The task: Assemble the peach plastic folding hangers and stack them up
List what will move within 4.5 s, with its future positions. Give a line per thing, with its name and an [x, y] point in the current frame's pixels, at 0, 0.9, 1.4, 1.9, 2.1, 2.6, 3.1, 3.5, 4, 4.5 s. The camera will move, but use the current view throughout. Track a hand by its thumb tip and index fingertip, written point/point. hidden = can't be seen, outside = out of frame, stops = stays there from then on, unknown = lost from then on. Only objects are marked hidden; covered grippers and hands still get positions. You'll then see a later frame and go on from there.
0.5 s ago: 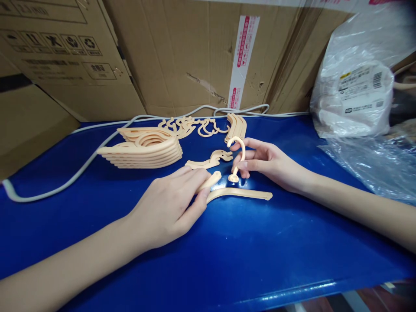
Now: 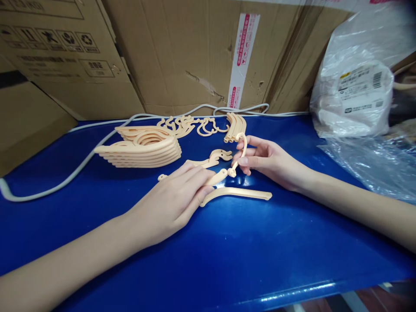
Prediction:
peach plastic hanger hook: [243, 151] [236, 158] [237, 157] [241, 155] [241, 155] [241, 154] [242, 154] [241, 156] [244, 153] [219, 146]
peach plastic hanger arm: [208, 181] [200, 182] [196, 181] [196, 181] [196, 181] [195, 182] [196, 182] [196, 182] [185, 178] [191, 196]
peach plastic hanger arm: [236, 192] [236, 192] [236, 192] [236, 192] [236, 192] [236, 192] [236, 192] [236, 192] [236, 192] [229, 184]
left hand: [210, 187]/[218, 185] [210, 192]/[221, 185] [208, 190]/[216, 183] [211, 188]/[218, 181] [209, 188]/[218, 180] [210, 189]/[218, 180] [210, 188]/[219, 180] [209, 189]/[217, 182] [211, 183]/[223, 172] [227, 172]/[216, 174]
right hand: [237, 163]/[237, 149] [234, 168]/[224, 145] [232, 168]/[227, 146] [233, 166]/[231, 144] [234, 166]/[231, 143] [236, 164]/[226, 134] [237, 164]/[227, 133] [236, 167]/[224, 139] [226, 193]/[220, 170] [234, 183]/[228, 185]

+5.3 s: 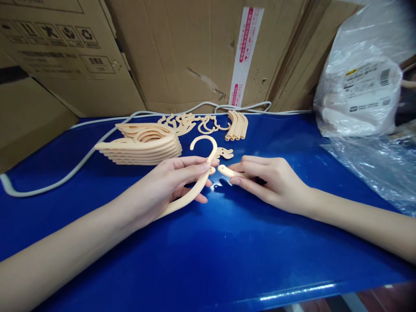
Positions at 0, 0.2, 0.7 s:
peach plastic hanger hook: [213, 148] [214, 149] [221, 156]
peach plastic hanger arm: [237, 175] [234, 179] [232, 183]
left hand: [215, 168]/[217, 166] [213, 167]/[217, 166] [224, 177]/[223, 177]

